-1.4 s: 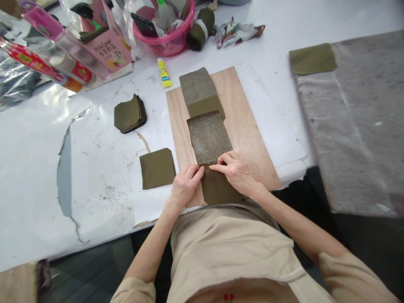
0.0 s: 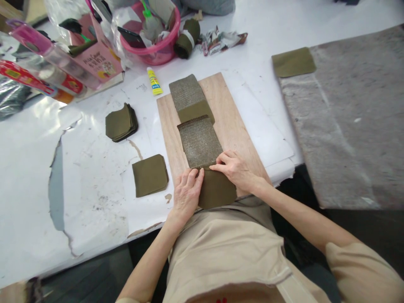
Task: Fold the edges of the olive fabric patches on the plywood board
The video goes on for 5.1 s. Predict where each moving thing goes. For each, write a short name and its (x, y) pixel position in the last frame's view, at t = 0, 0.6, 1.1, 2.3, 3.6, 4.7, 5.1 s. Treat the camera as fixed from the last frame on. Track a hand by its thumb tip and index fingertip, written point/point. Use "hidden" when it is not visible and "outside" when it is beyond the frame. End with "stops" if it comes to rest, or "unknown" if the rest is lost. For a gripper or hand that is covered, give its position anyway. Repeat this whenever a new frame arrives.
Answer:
left hand: (199, 182)/(204, 169) (203, 182)/(210, 168) (207, 180)/(216, 167) (212, 176)/(222, 164) (202, 182)/(206, 175) (204, 177)/(206, 177) (204, 182)/(204, 176)
right hand: (216, 169)/(211, 168) (224, 167)/(218, 167) (228, 166)/(222, 166) (232, 165)/(226, 163) (239, 163)/(231, 164) (225, 173)/(227, 174) (219, 173)/(221, 170)

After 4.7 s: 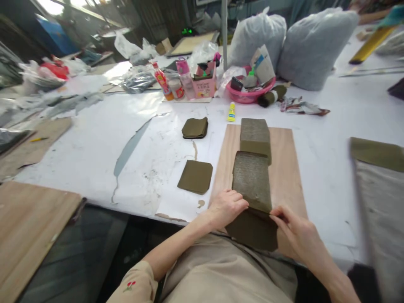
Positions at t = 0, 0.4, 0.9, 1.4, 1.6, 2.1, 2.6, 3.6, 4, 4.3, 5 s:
olive fabric patch: (252, 227) (249, 227) (198, 176) (195, 174) (194, 171) (194, 175) stops
left hand: (248, 208)/(246, 208) (249, 213)/(249, 207) (184, 172)/(184, 166) (182, 169)/(182, 162) (182, 167)/(182, 160) (189, 175)/(187, 168) (240, 202)/(243, 198) (241, 202)/(238, 200) (239, 199)/(235, 197) (237, 197)/(237, 196) (233, 198)/(238, 198)
right hand: (273, 217)/(272, 219) (268, 214)/(266, 211) (260, 212)/(258, 210) (261, 212)/(257, 212) (261, 212)/(257, 212) (258, 209)/(255, 206) (251, 204)/(251, 205) (261, 210)/(265, 205) (250, 202)/(247, 202) (250, 203)/(246, 200) (252, 203)/(243, 198)

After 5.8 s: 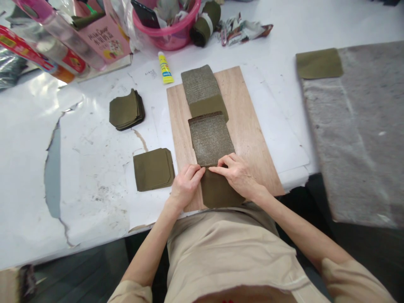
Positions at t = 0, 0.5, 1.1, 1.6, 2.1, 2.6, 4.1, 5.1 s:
olive fabric patch: (221, 188) (221, 187) (222, 187) (221, 188) (223, 188) (224, 188) (227, 189) (230, 189)
left hand: (200, 175)/(206, 170) (201, 175)/(206, 170) (201, 175)/(206, 169) (197, 177)/(202, 172) (206, 177)/(211, 167) (207, 178)/(213, 167) (212, 180)/(222, 168) (219, 177)/(232, 166)
right hand: (219, 170)/(210, 170) (218, 170)/(210, 169) (218, 170)/(211, 169) (217, 172)/(211, 169) (218, 170)/(213, 169) (226, 169)/(219, 168) (238, 168)/(230, 168) (242, 168)/(235, 167)

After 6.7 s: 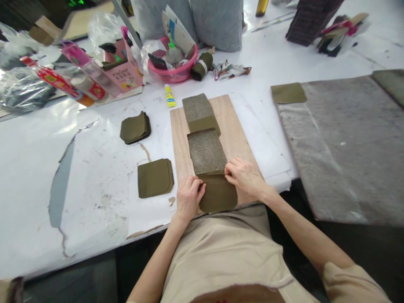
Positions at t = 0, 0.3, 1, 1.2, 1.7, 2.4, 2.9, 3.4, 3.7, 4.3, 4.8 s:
olive fabric patch: (218, 193) (217, 192) (218, 193) (219, 193) (220, 198) (211, 200) (205, 200) (205, 195) stops
left hand: (203, 185)/(203, 184) (202, 184)/(199, 181) (203, 180)/(205, 173) (214, 177)/(216, 174) (215, 181)/(217, 184) (202, 187)/(202, 187) (200, 185)/(199, 176) (197, 183)/(195, 172) stops
right hand: (228, 175)/(229, 177) (227, 177)/(226, 172) (229, 176)/(227, 168) (229, 176)/(227, 168) (224, 178)/(224, 178) (219, 195)/(222, 183) (220, 198)/(223, 185) (220, 192)/(222, 182) stops

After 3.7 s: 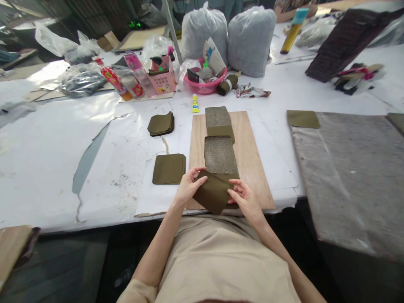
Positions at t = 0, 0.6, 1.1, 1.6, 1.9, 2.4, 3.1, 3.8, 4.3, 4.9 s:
left hand: (208, 177)/(206, 169) (207, 177)/(206, 170) (208, 177)/(206, 169) (205, 174)/(205, 169) (204, 174)/(205, 169) (205, 175)/(205, 170) (214, 184)/(210, 172) (214, 187)/(212, 171) (213, 184)/(211, 169) (206, 179)/(205, 168)

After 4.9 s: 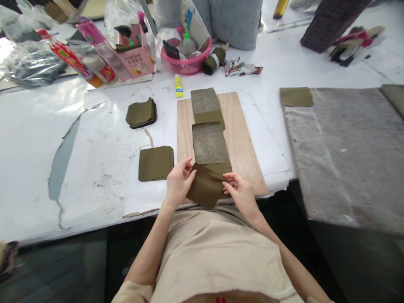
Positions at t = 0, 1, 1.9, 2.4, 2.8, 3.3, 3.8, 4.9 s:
olive fabric patch: (205, 186) (161, 162) (157, 163) stops
olive fabric patch: (222, 169) (222, 169) (222, 169) (210, 180) (211, 180) (211, 181) (211, 181) (215, 181)
left hand: (195, 171)/(193, 159) (143, 155)/(146, 158) (145, 158)/(144, 156) (200, 169)/(200, 164) (201, 169)/(200, 164) (201, 169)/(200, 164) (200, 169)/(200, 163) (200, 170)/(201, 172)
right hand: (222, 182)/(223, 177) (223, 177)/(222, 173) (214, 167)/(211, 165) (211, 166)/(210, 165) (211, 167)/(210, 166) (210, 167)/(211, 167) (210, 167)/(210, 170) (216, 170)/(220, 168)

